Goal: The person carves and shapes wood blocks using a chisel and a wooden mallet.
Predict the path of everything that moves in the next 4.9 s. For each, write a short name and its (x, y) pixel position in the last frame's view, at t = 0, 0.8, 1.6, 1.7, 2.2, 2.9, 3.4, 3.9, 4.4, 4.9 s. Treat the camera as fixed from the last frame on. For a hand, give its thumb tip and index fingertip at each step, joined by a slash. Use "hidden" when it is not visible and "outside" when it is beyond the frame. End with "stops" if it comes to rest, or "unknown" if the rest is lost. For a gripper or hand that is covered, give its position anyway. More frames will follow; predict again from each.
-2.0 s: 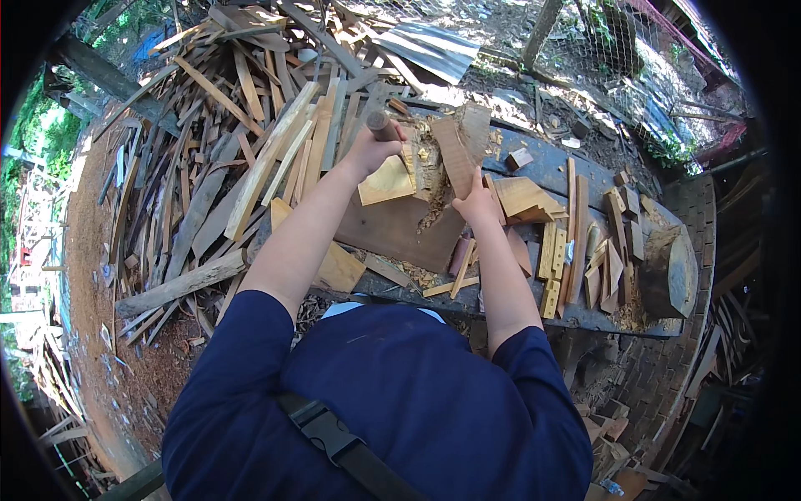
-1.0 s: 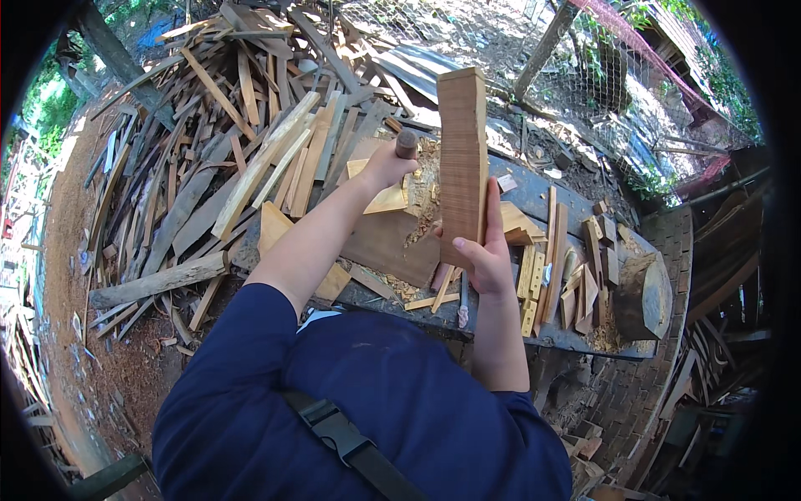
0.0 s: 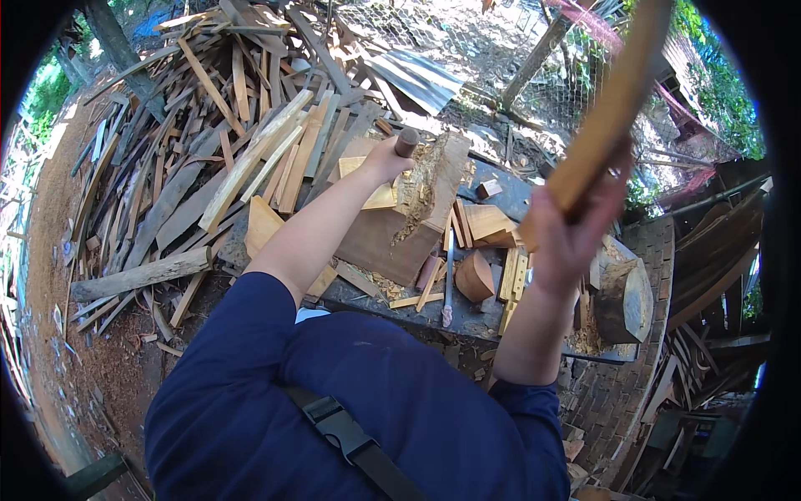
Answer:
brown wooden plank mallet: (601, 132) (465, 121) (480, 120) (501, 142) (468, 179) (598, 222) (445, 164) (422, 168) (554, 130) (461, 157)
right hand: (544, 195)/(625, 141) (458, 209)/(490, 141) (452, 211)/(495, 158) (475, 216)/(486, 178) (447, 254)/(444, 202) (474, 229)/(494, 207) (442, 237)/(444, 218) (432, 235)/(436, 212) (459, 208)/(468, 175) (454, 187)/(474, 172)

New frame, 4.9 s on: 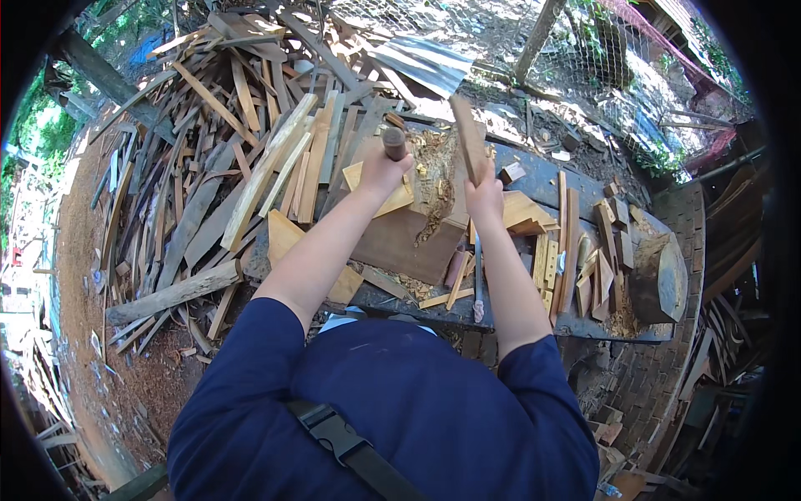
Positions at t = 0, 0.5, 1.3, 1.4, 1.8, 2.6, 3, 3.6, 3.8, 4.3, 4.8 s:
brown wooden plank mallet: (471, 144) (462, 173) stops
wood-handled chisel: (394, 145) (393, 151) (386, 195) (393, 184) (478, 183) (443, 169) (473, 168) (459, 180) stops
square yellow wood block: (386, 192) (386, 192) (382, 181) (381, 180) (378, 185) (374, 188) (372, 188) (373, 189) (372, 189) (370, 188) (371, 180)
long metal file: (478, 269) (478, 269) (478, 269) (478, 269) (478, 269) (478, 269) (478, 269) (478, 269) (475, 266) (480, 272) (446, 191)
left hand: (412, 160)/(404, 156) (405, 178)/(401, 159) (386, 212)/(392, 179) (385, 212)/(393, 179) (358, 217)/(379, 186) (364, 228)/(363, 186) (362, 209)/(339, 195) (352, 202)/(350, 200) (351, 204)/(349, 203) (346, 193)/(340, 198) (354, 203)/(350, 184)
right hand: (467, 177)/(487, 158) (374, 149)/(373, 133) (351, 223)/(352, 219) (353, 219)/(354, 214) (506, 192)/(503, 192) (467, 174)/(466, 176) (516, 184)/(510, 183) (480, 252)/(484, 252) (467, 301)/(480, 298) (477, 315)/(482, 317) (456, 268)/(455, 266)

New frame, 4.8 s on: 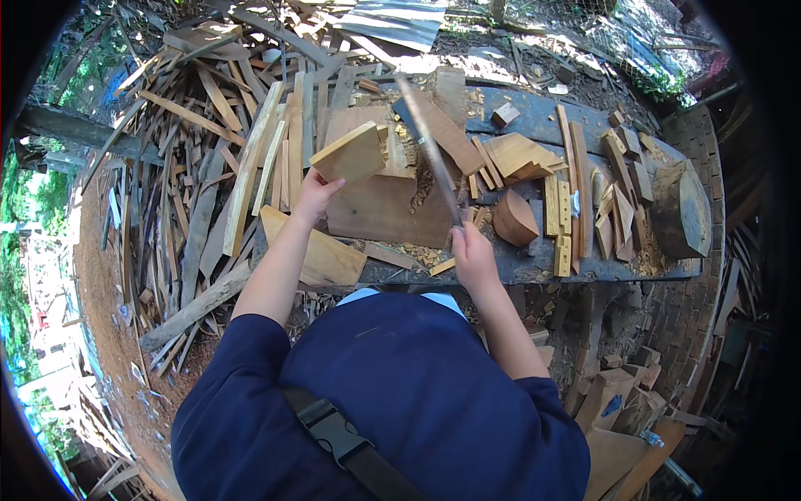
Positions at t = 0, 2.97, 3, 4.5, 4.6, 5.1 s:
square yellow wood block: (349, 155) (273, 410) (270, 409) (245, 403) (245, 400) (255, 404)
long metal file: (429, 150) (241, 443) (238, 441) (227, 428) (224, 431) (222, 439)
left hand: (342, 180)/(334, 162) (279, 414)/(275, 418) (278, 414)/(274, 418) (259, 410)/(256, 413) (257, 411)/(255, 413) (267, 413)/(265, 417)
right hand: (456, 232)/(456, 229) (267, 384)/(267, 372) (265, 385)/(264, 373) (249, 379)/(250, 367) (250, 379)/(252, 368) (266, 379)/(268, 367)

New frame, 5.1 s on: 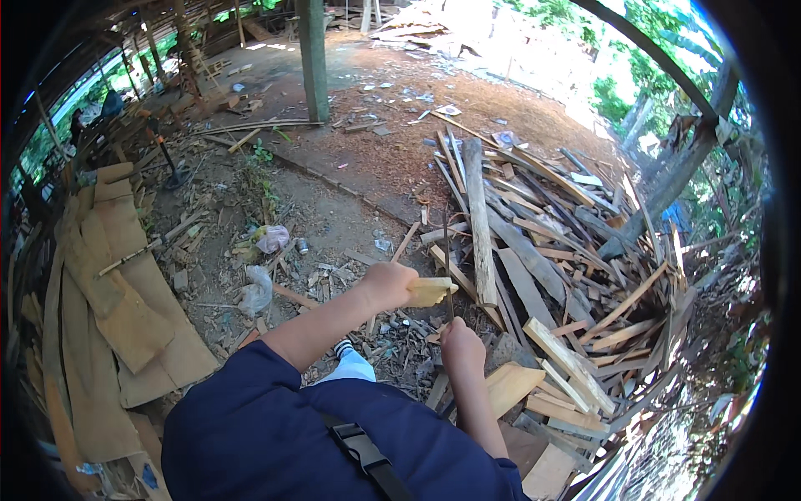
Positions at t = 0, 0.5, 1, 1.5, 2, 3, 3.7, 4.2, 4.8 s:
square yellow wood block: (428, 292) (429, 311) (442, 292) (436, 257) (436, 266) (458, 288) (420, 315) (405, 296) (415, 298)
long metal file: (448, 267) (453, 283) (461, 279) (454, 271) (454, 268) (471, 286) (445, 277) (435, 301) (443, 291)
left hand: (414, 297)/(409, 288) (421, 313)/(418, 304) (427, 295)/(424, 289) (422, 267)/(421, 262) (416, 269)/(431, 260) (434, 289)/(437, 287) (416, 312)/(413, 300) (403, 295)/(396, 283) (415, 300)/(407, 286)
right hand: (448, 327)/(454, 334) (448, 336)/(456, 340) (464, 330)/(469, 335) (467, 332)/(473, 339) (462, 319)/(468, 325) (474, 319)/(480, 325) (452, 336)/(457, 340) (442, 348)/(448, 352) (445, 339)/(449, 345)

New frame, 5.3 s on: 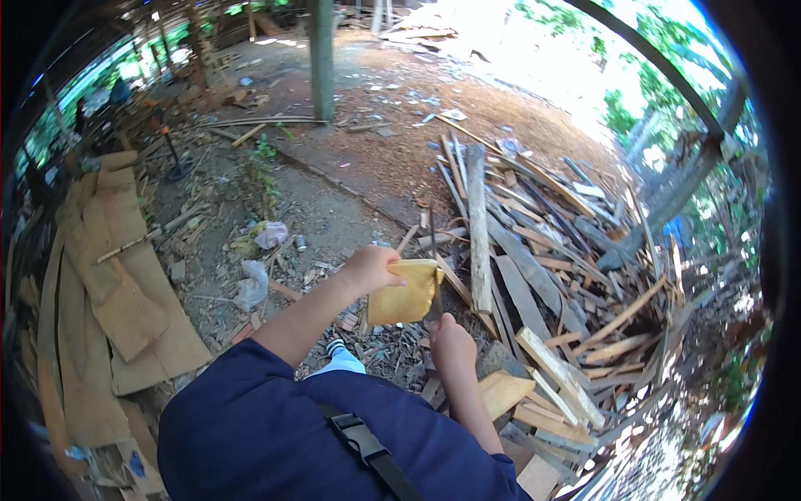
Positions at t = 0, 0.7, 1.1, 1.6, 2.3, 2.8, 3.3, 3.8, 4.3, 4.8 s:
square yellow wood block: (404, 293) (360, 268) (414, 301) (445, 298) (520, 376) (522, 463) (538, 481) stops
long metal file: (434, 261) (394, 256) (452, 285) (461, 319) (545, 385) (535, 476) (545, 492) (547, 494) (545, 493) (528, 490)
left hand: (405, 284)/(396, 269) (363, 257)/(352, 243) (416, 293)/(412, 274) (436, 300)/(434, 292) (509, 368)/(517, 363) (518, 453)/(526, 450) (539, 470)/(542, 467) (542, 471)/(545, 468) stops
right hand: (437, 325)/(443, 330) (419, 315)/(427, 317) (451, 329)/(458, 333) (453, 368)/(455, 376) (493, 404)/(487, 412) (479, 482)/(471, 485) (506, 499)/(499, 498) (509, 500)/(502, 499) (504, 497)/(495, 496) (492, 491)/(482, 489)

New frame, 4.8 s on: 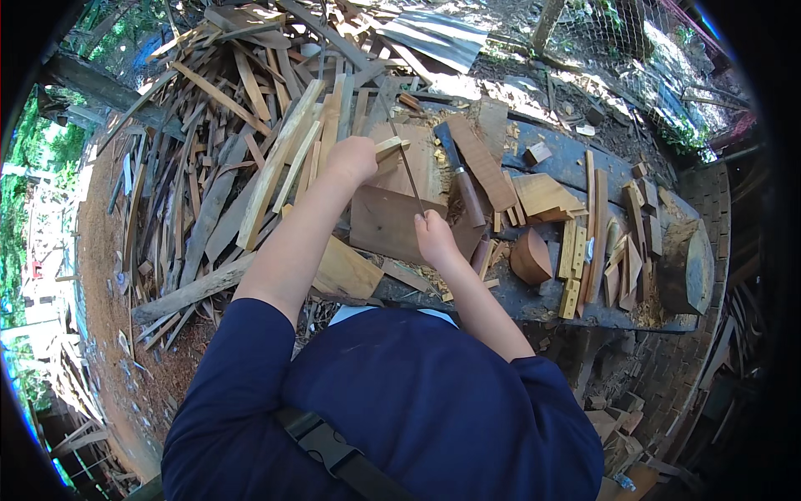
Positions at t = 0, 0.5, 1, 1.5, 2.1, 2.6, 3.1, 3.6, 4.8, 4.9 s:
square yellow wood block: (386, 153) (391, 155) (395, 156) (385, 183) (383, 179) (380, 181) (392, 184) (395, 185) hidden hidden
long metal file: (405, 163) (403, 145) (409, 157) (411, 179) (403, 161) (411, 189) (432, 187) (434, 194) (422, 181) (418, 174)
left hand: (366, 163)/(366, 162) (369, 164)/(369, 163) (373, 166)/(374, 167) (379, 198)/(378, 192) (379, 198)/(380, 188) (379, 201)/(378, 190) (396, 212)/(390, 194) (388, 203)/(370, 163) unknown
right hand: (417, 212)/(421, 222) (417, 196)/(422, 206) (418, 196)/(420, 208) (428, 235)/(431, 244) (422, 215)/(424, 224) (435, 246)/(437, 252) (445, 249)/(445, 255) (450, 251)/(447, 258) (448, 243)/(451, 245) (444, 236)/(447, 237)

